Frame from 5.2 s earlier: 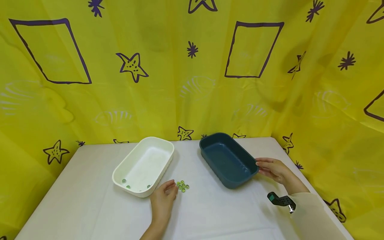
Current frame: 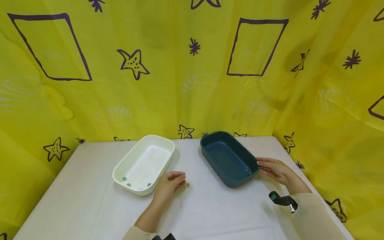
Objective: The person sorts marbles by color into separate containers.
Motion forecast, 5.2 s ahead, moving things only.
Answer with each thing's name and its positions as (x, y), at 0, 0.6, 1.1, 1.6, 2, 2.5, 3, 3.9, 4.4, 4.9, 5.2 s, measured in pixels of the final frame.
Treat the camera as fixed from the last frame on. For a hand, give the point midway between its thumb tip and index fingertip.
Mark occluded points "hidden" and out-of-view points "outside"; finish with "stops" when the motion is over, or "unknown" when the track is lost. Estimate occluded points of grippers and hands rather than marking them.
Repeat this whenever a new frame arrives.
green glass marble: (181, 186) (181, 186) (181, 186) (181, 185) (181, 185) (181, 184) (188, 181) (211, 169) (220, 167) (239, 173) (239, 173)
left hand: (188, 176) (183, 184) (184, 187) (183, 187) (183, 188) (185, 186) (191, 181) (212, 170) (224, 167) (220, 166) (204, 165)

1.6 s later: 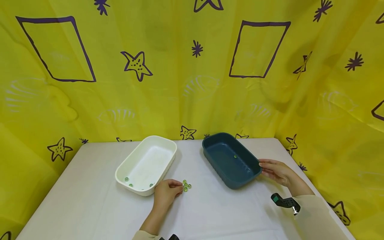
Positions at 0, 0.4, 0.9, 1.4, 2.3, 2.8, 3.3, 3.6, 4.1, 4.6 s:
green glass marble: (183, 186) (183, 186) (184, 184) (191, 181) (213, 169) (223, 167) (242, 173) stops
left hand: (185, 188) (185, 188) (186, 187) (193, 182) (214, 171) (226, 168) (222, 168) (206, 166) (188, 177) (187, 181)

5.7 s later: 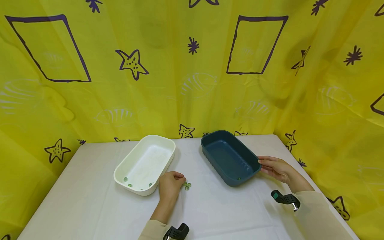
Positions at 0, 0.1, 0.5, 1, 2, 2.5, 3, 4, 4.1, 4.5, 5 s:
green glass marble: (185, 179) (185, 178) (184, 174) (189, 173) (202, 168) (215, 165) (221, 164) (229, 147) stops
left hand: (187, 180) (187, 179) (187, 175) (191, 172) (203, 169) (216, 165) (223, 164) (201, 169) (197, 172) (185, 180) (186, 181)

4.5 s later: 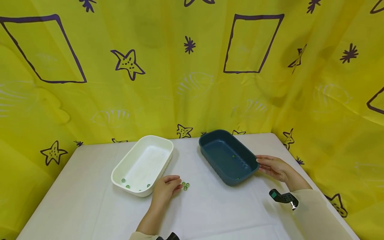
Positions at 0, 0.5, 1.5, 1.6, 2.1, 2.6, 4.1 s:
green glass marble: (184, 183) (184, 183) (184, 182) (184, 182) (184, 180) (188, 174) (217, 163)
left hand: (183, 180) (184, 181) (187, 184) (187, 184) (186, 181) (190, 174) (219, 163)

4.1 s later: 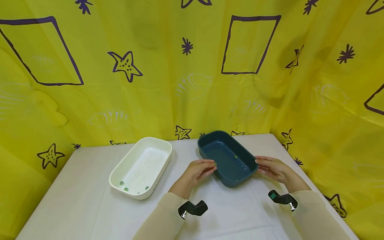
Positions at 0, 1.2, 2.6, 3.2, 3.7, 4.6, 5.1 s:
green glass marble: hidden hidden (184, 190) (184, 188) (184, 186) (195, 174) (209, 165)
left hand: (218, 164) (211, 166) (187, 190) (187, 191) (187, 189) (198, 173) (212, 164)

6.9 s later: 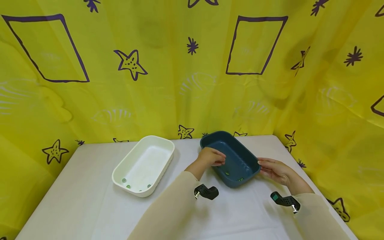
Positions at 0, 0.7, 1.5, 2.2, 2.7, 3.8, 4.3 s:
green glass marble: (188, 186) (188, 186) (189, 184) (189, 182) (194, 180) (215, 168) (226, 171)
left hand: (229, 159) (195, 174) (192, 186) (192, 184) (197, 182) (218, 169) (229, 171)

